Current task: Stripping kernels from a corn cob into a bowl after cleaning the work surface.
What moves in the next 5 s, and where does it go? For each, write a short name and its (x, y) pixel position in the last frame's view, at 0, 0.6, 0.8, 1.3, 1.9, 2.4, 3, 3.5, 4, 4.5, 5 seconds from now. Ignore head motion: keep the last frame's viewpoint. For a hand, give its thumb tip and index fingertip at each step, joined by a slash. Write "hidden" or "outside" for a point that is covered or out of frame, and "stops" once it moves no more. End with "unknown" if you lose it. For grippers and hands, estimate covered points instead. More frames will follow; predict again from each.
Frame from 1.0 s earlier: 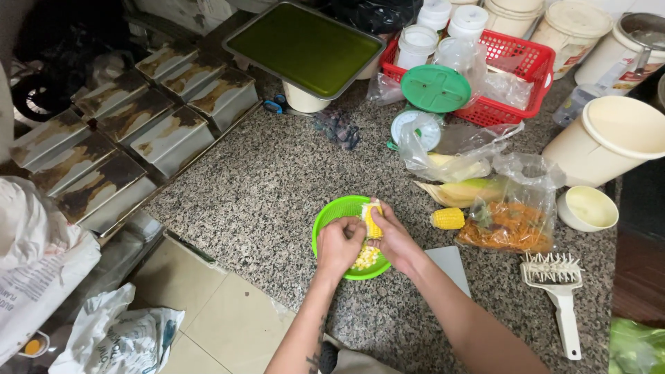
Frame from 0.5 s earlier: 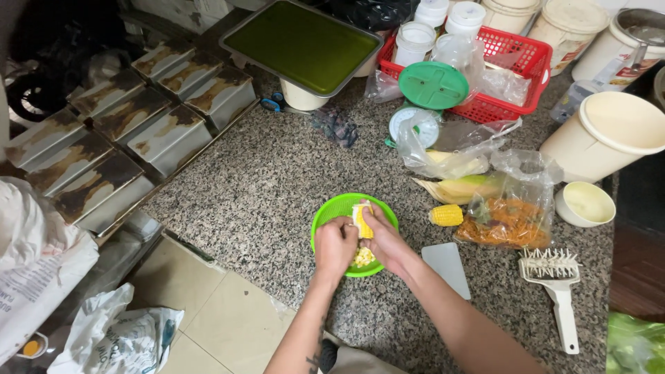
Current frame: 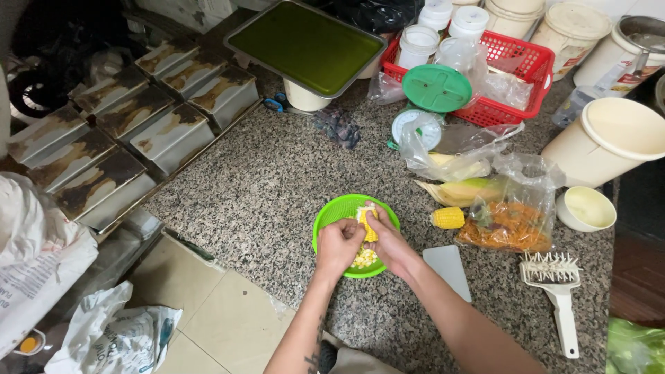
left hand: (363, 230)/(359, 230) (356, 234)/(360, 230) (362, 229)/(360, 231) (358, 232)/(359, 228) (365, 231)/(360, 232) (359, 237)/(360, 234) (355, 235)/(357, 233) (360, 234)/(362, 230) (363, 235)/(362, 229) (358, 234)/(361, 230) (373, 239)/(366, 242)
right hand: (366, 209)/(364, 201) (369, 210)/(366, 203) (368, 209)/(365, 201) (370, 208)/(364, 203) (369, 212)/(365, 204) (370, 217)/(366, 209) (366, 217)/(360, 210) (373, 215)/(368, 209) (376, 216)/(372, 207) (374, 215)/(366, 209) (384, 207)/(381, 202)

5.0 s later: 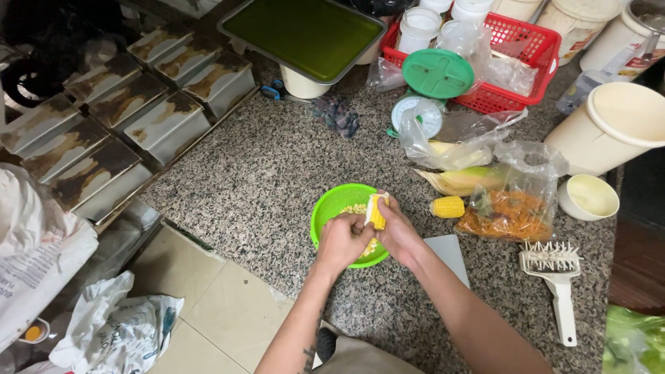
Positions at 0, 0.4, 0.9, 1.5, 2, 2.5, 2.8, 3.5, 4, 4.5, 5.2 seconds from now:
left hand: (371, 229)/(364, 232) (361, 229)/(362, 232) (367, 230)/(361, 232) (366, 230)/(361, 233) (365, 228)/(361, 231) (365, 228)/(362, 230) (362, 229)/(360, 228) stops
right hand: (381, 196)/(379, 192) (378, 199)/(375, 194) (373, 199)/(372, 192) (373, 200)/(371, 193) (371, 201)/(369, 192) (374, 202)/(371, 194) (371, 202)/(367, 195) stops

